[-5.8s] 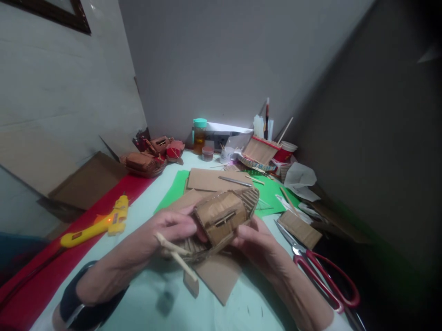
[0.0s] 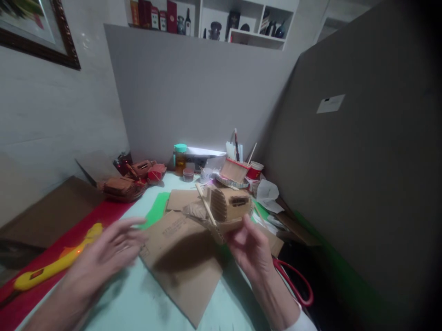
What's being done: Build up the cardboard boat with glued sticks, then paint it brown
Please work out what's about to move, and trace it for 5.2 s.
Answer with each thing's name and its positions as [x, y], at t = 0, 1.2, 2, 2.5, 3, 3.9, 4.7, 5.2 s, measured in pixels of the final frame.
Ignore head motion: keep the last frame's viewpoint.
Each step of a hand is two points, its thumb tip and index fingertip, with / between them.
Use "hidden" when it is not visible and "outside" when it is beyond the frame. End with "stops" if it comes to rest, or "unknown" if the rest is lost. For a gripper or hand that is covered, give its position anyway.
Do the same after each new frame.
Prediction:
unpainted cardboard boat with oar: [221, 211] [190, 217] [181, 210] [188, 214] [188, 214] [189, 215] [188, 212] [191, 214]
left hand: [140, 233]/[145, 218] [185, 225]/[177, 223] [178, 220]/[172, 213] [188, 238]/[185, 230] [183, 240]/[192, 227] [181, 236]/[191, 224] [181, 229]/[189, 223] [185, 232]/[190, 225]
right hand: [243, 213]/[237, 200] [217, 219]/[205, 223] [217, 226]/[216, 234] [230, 224]/[219, 226] [217, 248]/[200, 243] [226, 255]/[208, 249] [266, 239]/[252, 240] [269, 222]/[263, 225]

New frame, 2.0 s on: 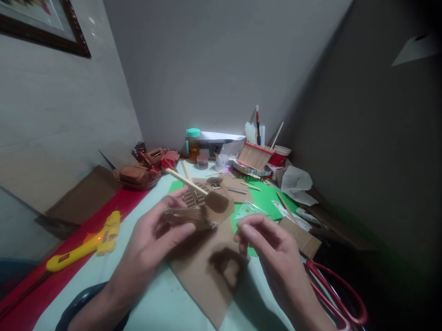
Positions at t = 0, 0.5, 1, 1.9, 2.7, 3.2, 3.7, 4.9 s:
unpainted cardboard boat with oar: [197, 204] [206, 208] [205, 208] [207, 208] [205, 205] [209, 208] [215, 214] [218, 219]
left hand: [194, 217]/[186, 207] [206, 236]/[203, 228] [200, 236]/[211, 225] [198, 232]/[209, 220] [197, 225]/[207, 219] [202, 228]/[208, 222] [204, 236]/[210, 228] [207, 240]/[216, 230]
right hand: [242, 225]/[240, 233] [263, 226]/[245, 226] [245, 257]/[224, 250] [261, 270]/[234, 257] [326, 254]/[306, 258] [325, 227]/[315, 231] unknown

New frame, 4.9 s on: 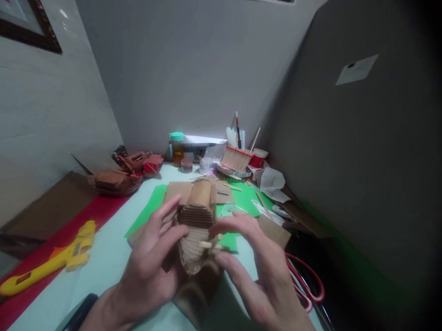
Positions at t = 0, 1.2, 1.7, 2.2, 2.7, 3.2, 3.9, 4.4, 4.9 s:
unpainted cardboard boat with oar: [196, 221] [182, 206] [180, 213] [160, 228] [162, 229] [161, 227] [157, 230] stops
left hand: [186, 241]/[193, 230] [175, 229]/[176, 207] [178, 241]/[175, 229] [154, 252]/[156, 249] [148, 259]/[153, 243] [143, 272]/[151, 244] [145, 248]/[153, 250] [152, 246]/[158, 247] [151, 248]/[157, 239]
right hand: [221, 254]/[216, 229] [212, 241]/[205, 236] [163, 298]/[197, 319] [218, 322]/outside unknown

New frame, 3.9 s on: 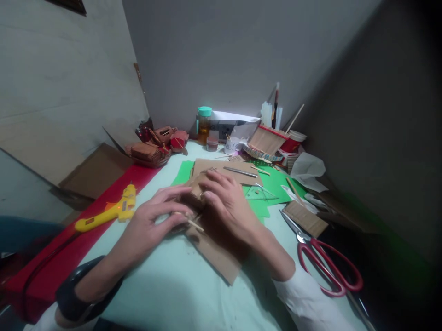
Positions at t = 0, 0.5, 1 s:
left hand: [186, 213]/[193, 216] [192, 212]/[196, 214] [191, 214]/[195, 207]

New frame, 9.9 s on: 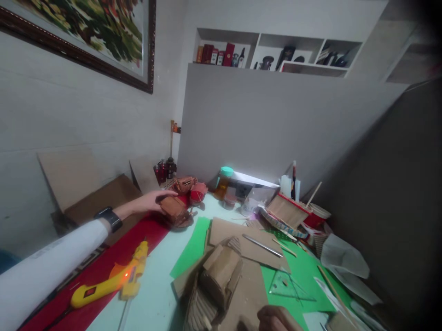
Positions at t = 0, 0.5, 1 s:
left hand: [171, 206]/[178, 196] [171, 204]/[177, 195] [156, 195]/[157, 188]

